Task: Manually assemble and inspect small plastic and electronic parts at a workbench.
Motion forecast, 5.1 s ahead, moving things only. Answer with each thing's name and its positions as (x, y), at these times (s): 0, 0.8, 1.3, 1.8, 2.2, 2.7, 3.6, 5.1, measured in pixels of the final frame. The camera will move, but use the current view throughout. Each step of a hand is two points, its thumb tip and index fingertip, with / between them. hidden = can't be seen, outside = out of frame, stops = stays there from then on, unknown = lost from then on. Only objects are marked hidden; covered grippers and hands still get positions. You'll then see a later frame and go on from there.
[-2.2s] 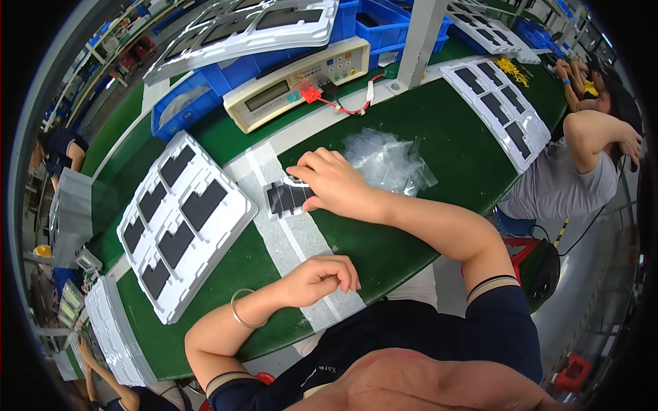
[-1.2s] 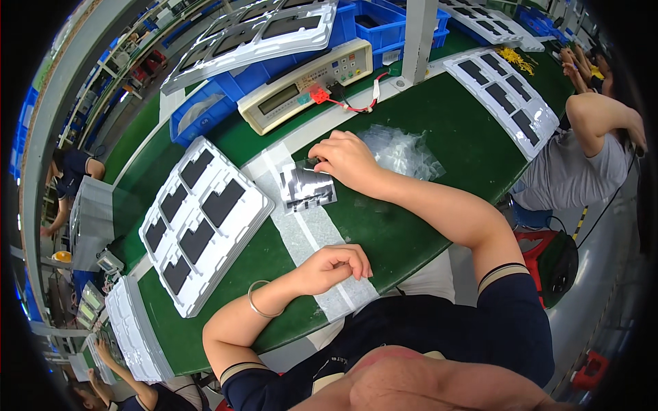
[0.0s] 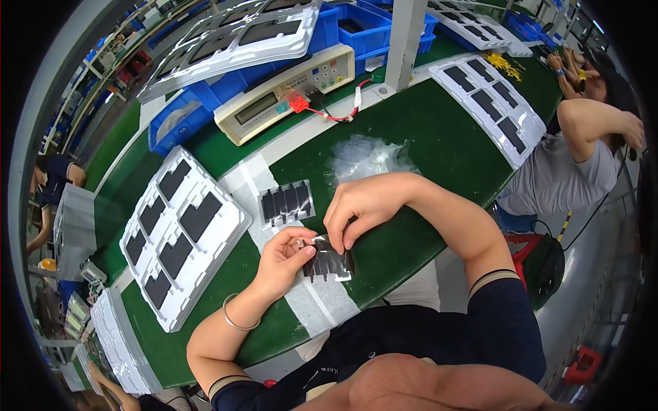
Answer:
clear plastic liner strip: (345, 258) (346, 177) hidden hidden hidden (321, 176) hidden (324, 177)
left hand: (312, 250)/(313, 234) (319, 254)/(320, 235) (321, 256)/(323, 239) stops
right hand: (350, 249)/(343, 251) (358, 160)/(355, 152) (355, 218)/(321, 165) (349, 199)/(323, 157) (336, 202)/(315, 165) (340, 192)/(316, 172) (508, 72)/(526, 26) (336, 178)/(329, 162)

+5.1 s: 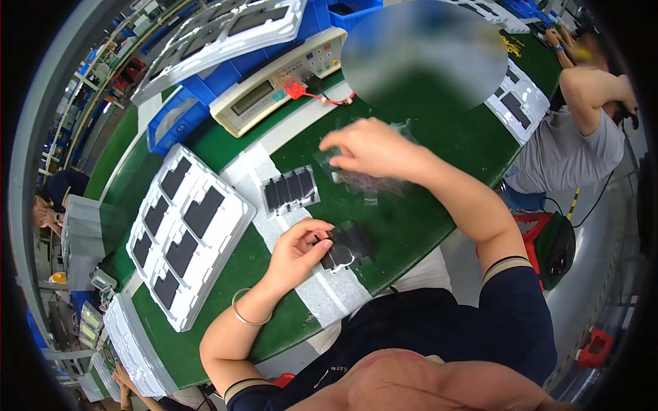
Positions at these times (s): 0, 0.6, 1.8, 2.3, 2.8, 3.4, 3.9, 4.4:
clear sheet of black adhesive strips: (343, 247) (308, 253) (298, 259) (291, 262) (288, 267) (288, 267) hidden hidden
black L-shaped battery: (204, 211) (204, 211) (204, 211) (204, 211) (203, 210) (263, 227) (300, 249) (303, 257)
clear plastic liner strip: (325, 162) (326, 163) (324, 164) (326, 170) (327, 176) hidden hidden (323, 169)
left hand: (329, 245)/(331, 228) (296, 252)/(295, 236) (306, 281)/(301, 259) (280, 281)/(275, 262) (206, 223)/(184, 204) (244, 235)/(234, 223) (287, 259)/(300, 256) (291, 270)/(303, 264)
right hand: (337, 162)/(328, 146) (336, 178)/(328, 163) (335, 162)/(331, 153) (330, 168)/(327, 161) (333, 174)/(327, 167) (292, 228)/(258, 192) (314, 249)/(278, 222) (317, 256)/(279, 236)

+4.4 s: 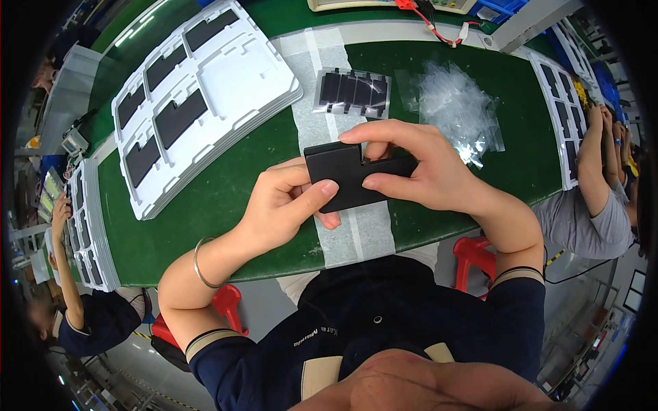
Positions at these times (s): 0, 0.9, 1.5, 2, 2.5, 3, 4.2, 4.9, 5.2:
clear sheet of black adhesive strips: hidden (324, 175) (325, 185) (326, 188) (325, 187) (324, 186) (382, 154) (354, 213) (380, 205)
black L-shaped battery: (353, 176) (393, 154) (395, 176) (391, 178) (390, 177) (389, 177) (405, 201) (362, 282) (343, 263)
left hand: (331, 185)/(344, 184) (328, 234)/(341, 191) (328, 234)/(343, 199) (332, 236)/(345, 203) unknown
right hand: (373, 182)/(344, 136) (410, 198)/(406, 178) (421, 228)/(384, 166) (411, 231)/(378, 174) (411, 230)/(377, 173) (411, 230)/(378, 172) (412, 203)/(413, 184) (394, 224)/(399, 224) (407, 228)/(410, 227)

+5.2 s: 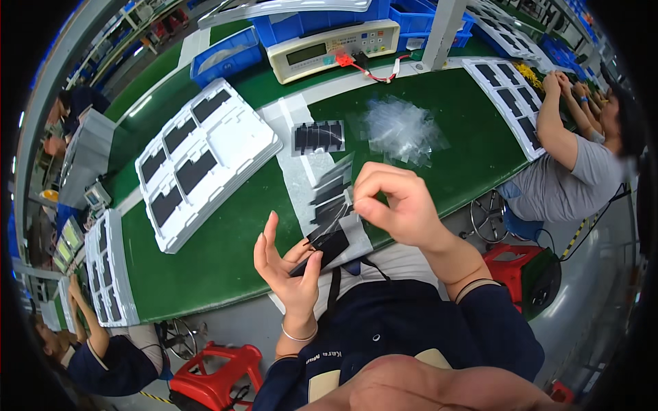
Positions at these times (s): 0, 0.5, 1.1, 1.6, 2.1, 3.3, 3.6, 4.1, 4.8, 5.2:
clear sheet of black adhesive strips: (332, 192) (339, 180) stops
black L-shaped battery: (323, 251) (315, 244) (326, 239) (331, 237) (342, 236) (341, 241) (344, 241) (345, 235) (345, 231) (335, 227)
left hand: (316, 252)/(259, 232) (307, 251)/(258, 227) (318, 244)/(279, 221) (324, 244)/(289, 222) (337, 245)/(311, 220) (324, 238)/(326, 232) (330, 240)/(329, 234) (331, 235)/(330, 230) (335, 232)/(328, 228) (334, 228)/(330, 225)
right hand: (356, 205)/(360, 206) (358, 191)/(371, 188) (353, 196)/(351, 193) (346, 246)/(347, 227) (346, 240)/(352, 230) (348, 246)/(356, 234) (349, 246)/(359, 234) (349, 242)/(356, 229) (344, 237)/(346, 223) (339, 233)/(343, 222)

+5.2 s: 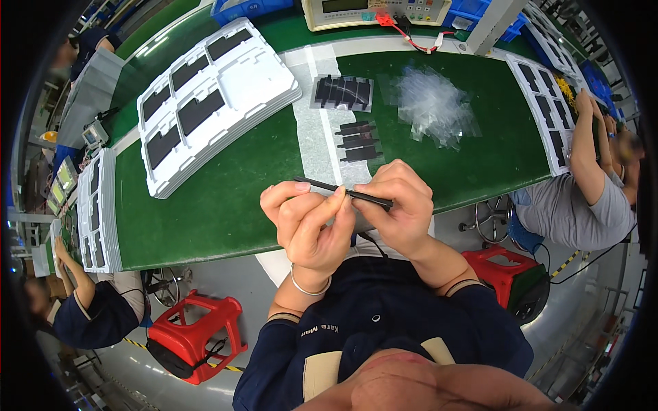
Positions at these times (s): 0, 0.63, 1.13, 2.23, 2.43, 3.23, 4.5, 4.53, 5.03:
black L-shaped battery: (347, 194) (351, 163) (347, 195) (362, 185) (356, 181) (335, 201) (340, 208) (340, 204) (340, 203)
left hand: (347, 195)/(343, 191) (407, 215)/(346, 158) (337, 202)/(307, 157) (364, 201)/(343, 184) (350, 197)/(318, 171) (328, 213)/(325, 192) (324, 215)/(328, 194) (323, 212)/(329, 191) (335, 214)/(330, 192)
right hand: (351, 201)/(359, 190) (354, 175)/(361, 170) (351, 202)/(363, 179) (358, 207)/(389, 157) (378, 196)/(387, 154) (357, 194)/(358, 177) (377, 229)/(385, 186) (382, 227)/(390, 182) (382, 185)/(383, 183)

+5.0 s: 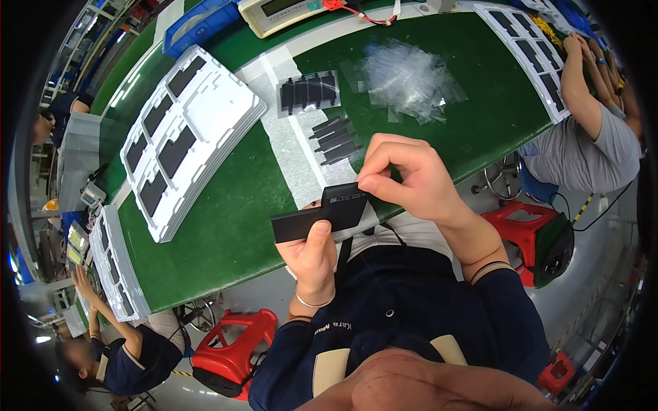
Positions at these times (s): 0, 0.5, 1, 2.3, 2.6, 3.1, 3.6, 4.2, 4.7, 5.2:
clear sheet of black adhesive strips: (335, 140) (335, 140) (335, 140) (335, 140) (335, 140) (335, 140) (320, 166) (316, 244) (320, 133) (307, 149)
black L-shaped battery: (325, 214) (320, 208) (322, 214) (338, 221) (328, 227) (276, 219) (207, 96) (211, 101) (206, 103) (206, 103)
left hand: (323, 225)/(314, 204) (313, 220)/(300, 193) (317, 219)/(305, 199) (339, 224)/(334, 208) (333, 231)/(332, 216) (262, 227)/(263, 214) (212, 108)/(210, 100) (220, 115)/(216, 105) (258, 130)/(261, 139) (304, 152)/(308, 144)
right hand: (363, 185)/(365, 183) (355, 151)/(347, 175) (327, 179)/(333, 181) (345, 202)/(372, 192) (352, 221)/(368, 211) (344, 220)/(338, 191) (338, 222)/(324, 192) (352, 259)/(342, 254) (331, 139)/(331, 137) (332, 146)/(321, 147)

